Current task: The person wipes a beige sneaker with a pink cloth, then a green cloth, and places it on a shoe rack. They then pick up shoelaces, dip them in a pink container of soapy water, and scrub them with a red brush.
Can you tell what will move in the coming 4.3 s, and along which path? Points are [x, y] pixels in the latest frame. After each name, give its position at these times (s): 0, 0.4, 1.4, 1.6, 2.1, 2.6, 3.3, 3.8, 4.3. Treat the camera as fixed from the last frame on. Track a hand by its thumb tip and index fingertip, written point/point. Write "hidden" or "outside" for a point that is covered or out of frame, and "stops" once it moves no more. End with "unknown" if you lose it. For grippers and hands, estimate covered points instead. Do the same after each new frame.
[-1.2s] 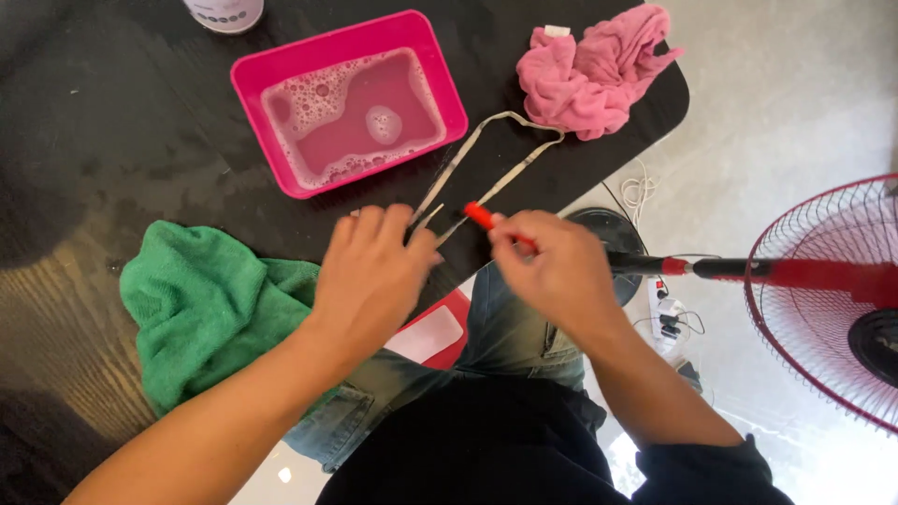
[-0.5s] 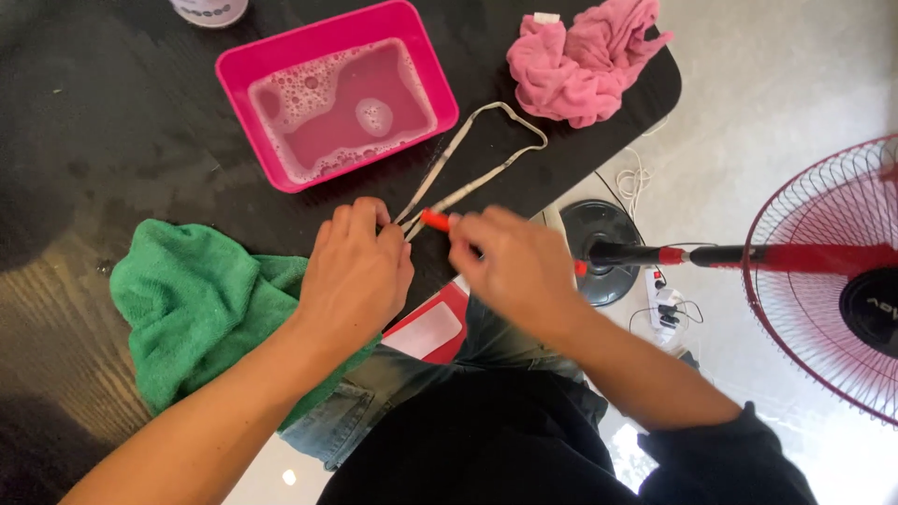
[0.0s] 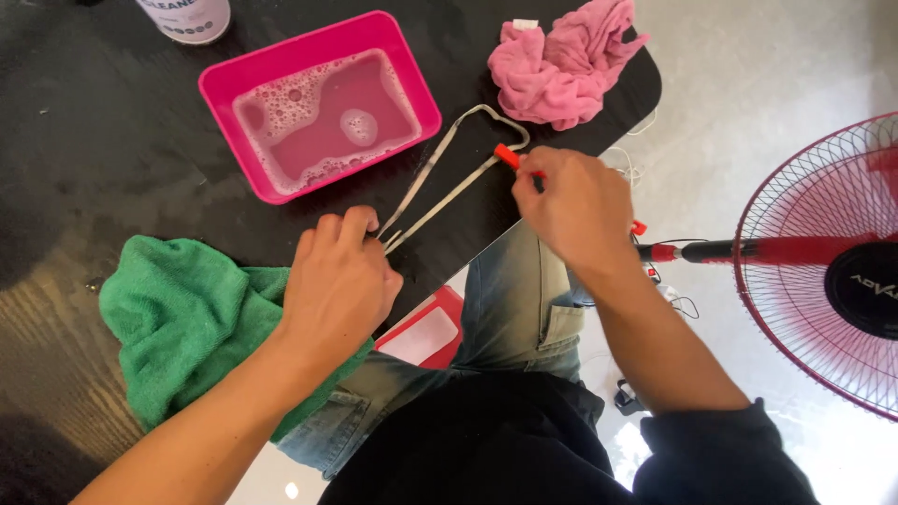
red brush: [570, 189] [565, 180] [555, 175] [516, 176] [500, 158] [532, 137] [543, 149] [519, 166] [526, 150]
beige shoelace: [428, 168] [424, 172] [412, 193] [417, 183] [427, 178] [431, 179] [428, 183] [428, 184] [424, 192]
left hand: [379, 269]/[364, 273] [371, 275]/[355, 284] [357, 284]/[336, 267] [409, 243]/[385, 215] [411, 214]/[398, 218] [395, 229]/[399, 217] [384, 233]/[395, 220] [387, 234]/[393, 222] [379, 231]/[391, 225]
right hand: [521, 165]/[525, 184] [513, 169]/[520, 182] [507, 167]/[520, 172] [466, 184]/[476, 185] [447, 176]/[467, 179] [481, 167]/[496, 161] [493, 168]/[511, 168] [463, 192]/[490, 189] [485, 177]/[476, 162]

